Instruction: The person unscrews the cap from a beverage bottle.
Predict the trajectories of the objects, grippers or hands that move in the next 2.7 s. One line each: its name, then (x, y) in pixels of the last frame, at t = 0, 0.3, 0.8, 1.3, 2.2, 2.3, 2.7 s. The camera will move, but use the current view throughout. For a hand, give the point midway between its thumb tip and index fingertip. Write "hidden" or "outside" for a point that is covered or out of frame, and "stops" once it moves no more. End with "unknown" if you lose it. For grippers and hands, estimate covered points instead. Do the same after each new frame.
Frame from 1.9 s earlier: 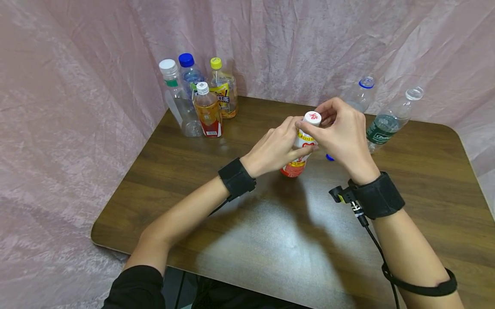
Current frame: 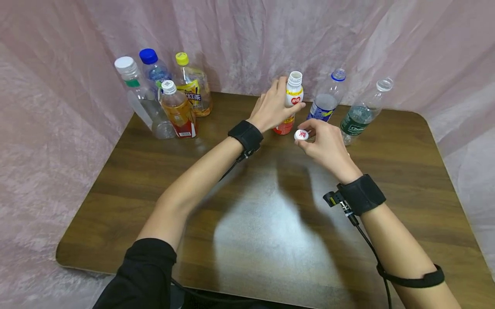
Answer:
white cap with red print: (302, 135) (285, 142) (279, 145) stops
amber tea bottle with red label: (178, 112) (178, 112) (178, 112) (178, 112) (186, 110) (188, 109) (197, 113)
small white tea bottle cap: (168, 86) (168, 86) (168, 86) (168, 86) (176, 85) (179, 84) (190, 87)
left hand: (294, 91) (278, 92) (248, 117) (229, 119) (181, 93) (183, 93) (195, 95)
right hand: (296, 136) (281, 143) (277, 148) stops

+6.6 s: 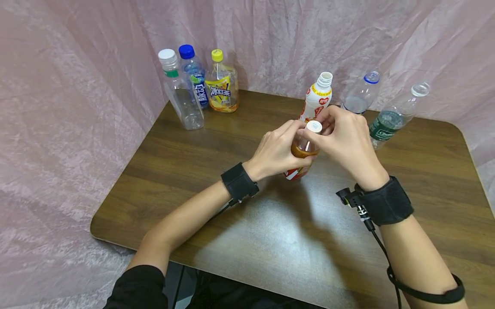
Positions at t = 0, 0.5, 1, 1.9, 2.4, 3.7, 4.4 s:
amber tea bottle with red label: (303, 150) (303, 150) (303, 151) (303, 151) (300, 149) (282, 102) (279, 102)
small white tea bottle cap: (314, 127) (314, 126) (315, 127) (315, 127) (311, 125) (311, 135) (285, 132)
left hand: (307, 143) (306, 142) (308, 144) (307, 145) (304, 142) (285, 89) (271, 89)
right hand: (308, 129) (307, 126) (307, 127) (308, 126) (305, 125) (304, 135) (281, 133)

